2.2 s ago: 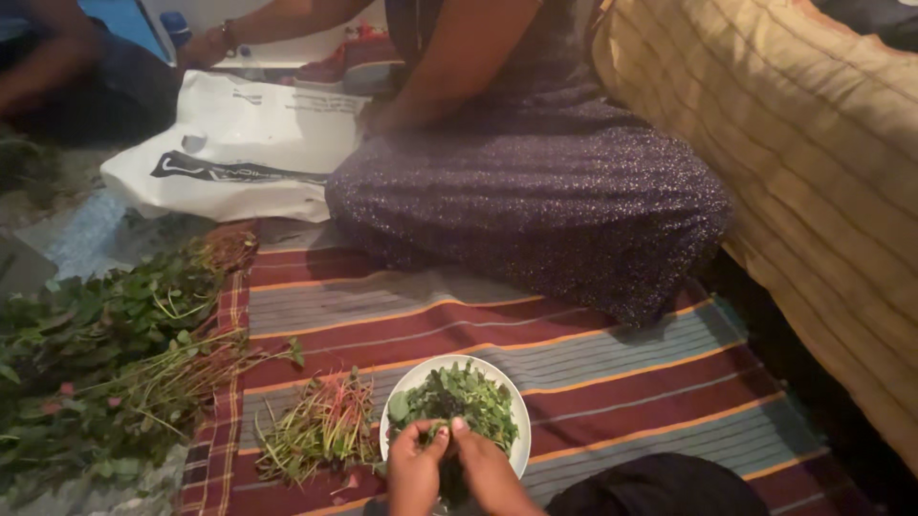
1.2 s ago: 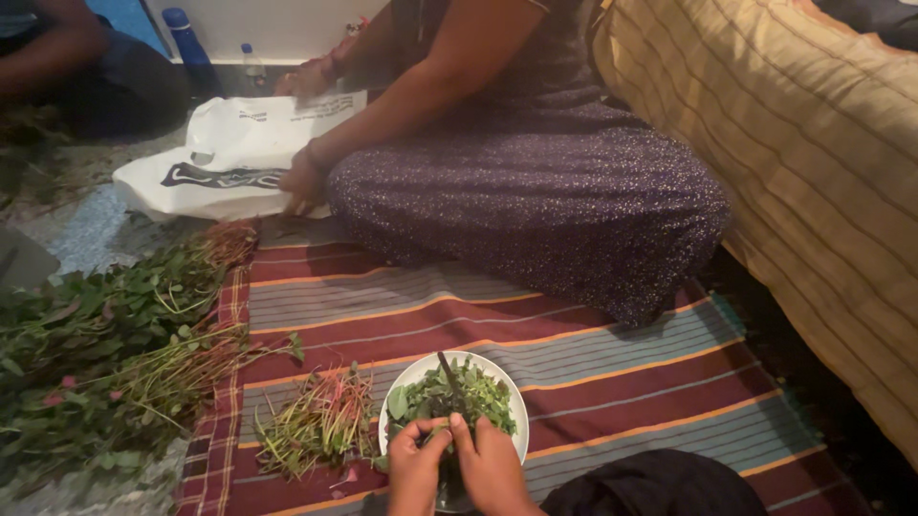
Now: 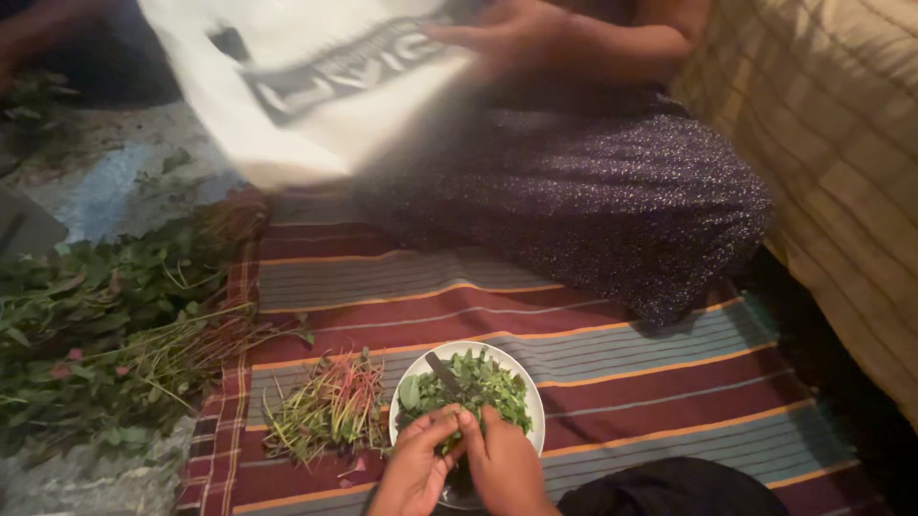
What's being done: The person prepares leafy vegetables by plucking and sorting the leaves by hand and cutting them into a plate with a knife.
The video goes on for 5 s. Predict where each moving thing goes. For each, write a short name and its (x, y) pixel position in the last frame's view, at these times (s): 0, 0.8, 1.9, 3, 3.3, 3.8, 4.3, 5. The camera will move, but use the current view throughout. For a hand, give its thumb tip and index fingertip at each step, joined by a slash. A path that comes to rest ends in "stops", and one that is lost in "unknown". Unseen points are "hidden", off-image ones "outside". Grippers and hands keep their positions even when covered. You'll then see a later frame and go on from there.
knife with dark blade and white handle: (465, 401) (478, 419) (460, 410) (462, 402) (465, 406) (461, 406) (471, 414) (472, 415)
left hand: (450, 420)/(455, 413) (450, 423)/(446, 411) (464, 432)/(466, 427) (454, 427)/(458, 418) (457, 431)/(465, 416) (454, 432)/(458, 426) (458, 430)/(458, 429) (440, 416)/(442, 404)
right hand: (466, 416)/(480, 431) (470, 420)/(471, 446) (471, 416)/(472, 442) (465, 413)/(473, 435) (464, 416)/(482, 422) (466, 411)/(479, 430) (469, 410)/(471, 451) (457, 419)/(470, 442)

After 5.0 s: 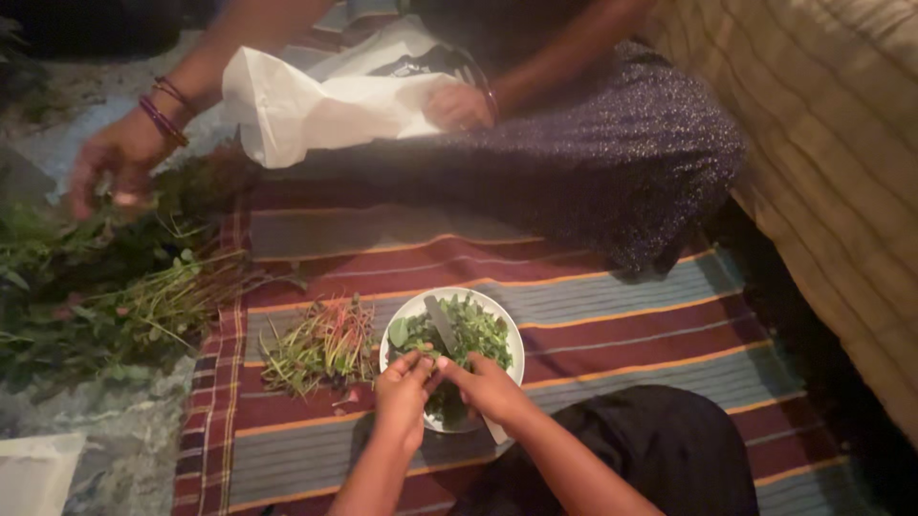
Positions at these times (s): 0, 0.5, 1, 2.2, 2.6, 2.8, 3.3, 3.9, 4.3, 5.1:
knife with dark blade and white handle: (458, 357) (457, 363) (453, 362) (453, 360) (456, 371) (465, 370) (467, 381) (474, 386) (461, 366) (466, 364)
small handful of leafy greens: (432, 370) (433, 379) (442, 381) (440, 378) (435, 376) (439, 370) (444, 388) (449, 381) (447, 377) (439, 370)
left hand: (428, 360)/(430, 349) (430, 364)/(429, 360) (436, 369)/(436, 365) (435, 372)/(434, 363) (437, 370)/(435, 363) (442, 370)/(440, 365) (445, 378)/(444, 370) (440, 367)/(438, 360) (442, 371)/(440, 364) (437, 360)/(435, 346)
right hand: (443, 360)/(456, 382) (442, 373)/(457, 373) (450, 367)/(452, 381) (451, 365)/(453, 376) (449, 367)/(453, 391) (456, 363)/(442, 386) (463, 371)/(464, 399) (470, 367)/(466, 397) (458, 366)/(464, 391) (464, 362)/(470, 396)

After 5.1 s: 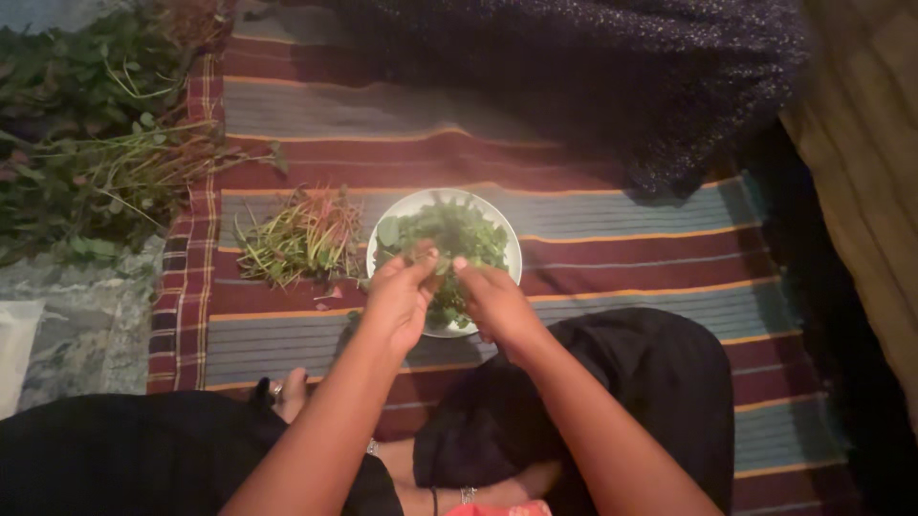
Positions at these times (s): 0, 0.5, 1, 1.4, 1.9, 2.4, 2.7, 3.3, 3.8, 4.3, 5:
knife with dark blade and white handle: (462, 262) (465, 249) (464, 258) (464, 261) (458, 244) (470, 232) (485, 223) stops
left hand: (431, 259)/(430, 244) (445, 258)/(458, 259) (444, 260)/(451, 263) (441, 263)/(441, 259) (441, 266)/(442, 261) (429, 263)/(435, 251) (435, 266)/(435, 238) (444, 279)/(440, 240) (442, 283)/(437, 242) (394, 252)/(418, 231) (405, 253)/(406, 246)
right hand: (459, 259)/(462, 296) (460, 259)/(466, 278) (462, 262)/(463, 282) (466, 253)/(468, 293) (452, 255)/(459, 267) (469, 250)/(490, 266) (490, 235)/(500, 241) (492, 228)/(507, 252) (488, 240)/(510, 221) (502, 216)/(508, 238) (482, 235)/(503, 231)

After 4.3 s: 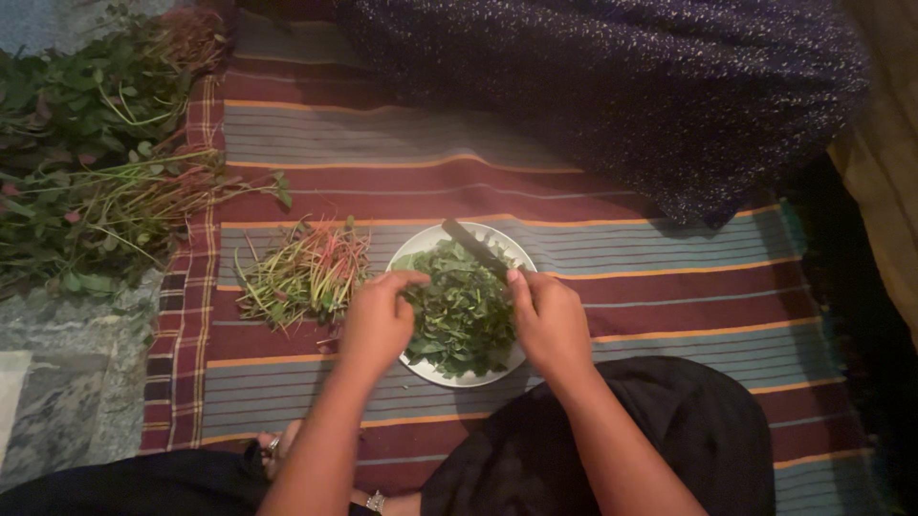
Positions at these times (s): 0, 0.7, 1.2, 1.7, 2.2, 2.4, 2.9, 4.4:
knife with dark blade and white handle: (499, 268) (499, 273) (501, 272) (498, 263) (473, 274) (471, 277) (453, 297) (484, 275)
left hand: (397, 302)/(423, 279) (409, 299)/(410, 291) (397, 304)/(409, 283) (439, 291)/(441, 269) (466, 299)/(463, 293) (471, 300)/(467, 296) (452, 299)/(445, 293) (168, 227)/(150, 197)
right hand: (512, 269)/(518, 288) (490, 289)/(512, 281) (488, 287)/(512, 284) (473, 293)/(503, 277) (474, 299)/(490, 301) (472, 298)/(494, 308) (460, 323)/(484, 318) (482, 293)/(508, 289)

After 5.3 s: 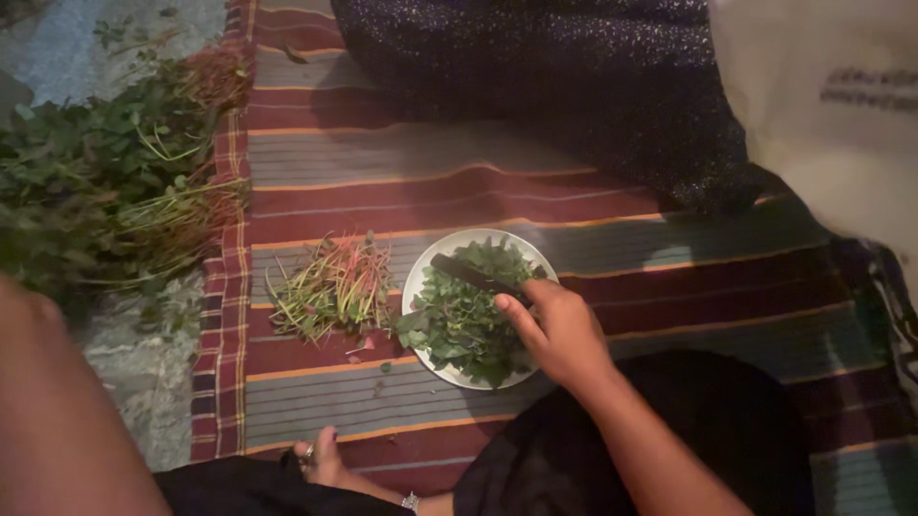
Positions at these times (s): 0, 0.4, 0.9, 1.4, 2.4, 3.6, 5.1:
knife with dark blade and white handle: (495, 287) (493, 291) (494, 296) (493, 290) (493, 291) (485, 299) (366, 373)
bunch of leafy greens with long red stems: (29, 236) (58, 214) (121, 211) (82, 194) outside outside (262, 388)
left hand: (34, 239)/(16, 226) (54, 214)/(23, 204) (174, 233)/(139, 210) (111, 229)/(93, 204) outside (49, 204)/(55, 178) (340, 375)/(334, 374)
right hand: (501, 299)/(521, 304) (500, 302)/(530, 315) (498, 307)/(522, 311) (499, 303)/(521, 305) (501, 308)/(522, 310) (492, 310)/(516, 315) (358, 352)/(356, 379)

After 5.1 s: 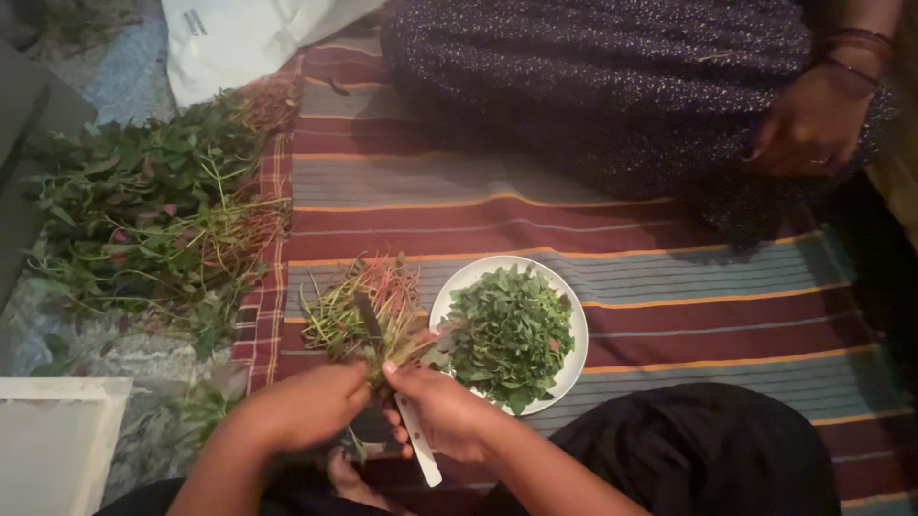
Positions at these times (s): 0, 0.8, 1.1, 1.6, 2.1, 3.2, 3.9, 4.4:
knife with dark blade and white handle: (394, 387) (372, 375) (347, 369) (367, 356) (418, 350) (540, 278) (456, 311) (484, 296)
bunch of leafy greens with long red stems: (294, 394) (252, 418) (175, 424) (153, 428) (258, 406) (261, 397) (259, 385) (251, 390)
small loose leafy sprig: (437, 351) (437, 351) (437, 351) (429, 358) (420, 366) (525, 293) hidden hidden
left hand: (368, 388)/(362, 386) (341, 349)/(338, 359) (262, 332)/(262, 333) (243, 325)/(242, 316) (387, 331)/(357, 327) (380, 361)/(377, 333) (365, 337)/(370, 327) (354, 343)/(367, 331)
right hand: (388, 365)/(384, 393) (354, 336)/(356, 374) (343, 322)/(341, 373) (354, 380)/(380, 375) (418, 377)/(430, 348) (508, 303)/(521, 287) (464, 330)/(470, 332) (498, 314)/(501, 318)

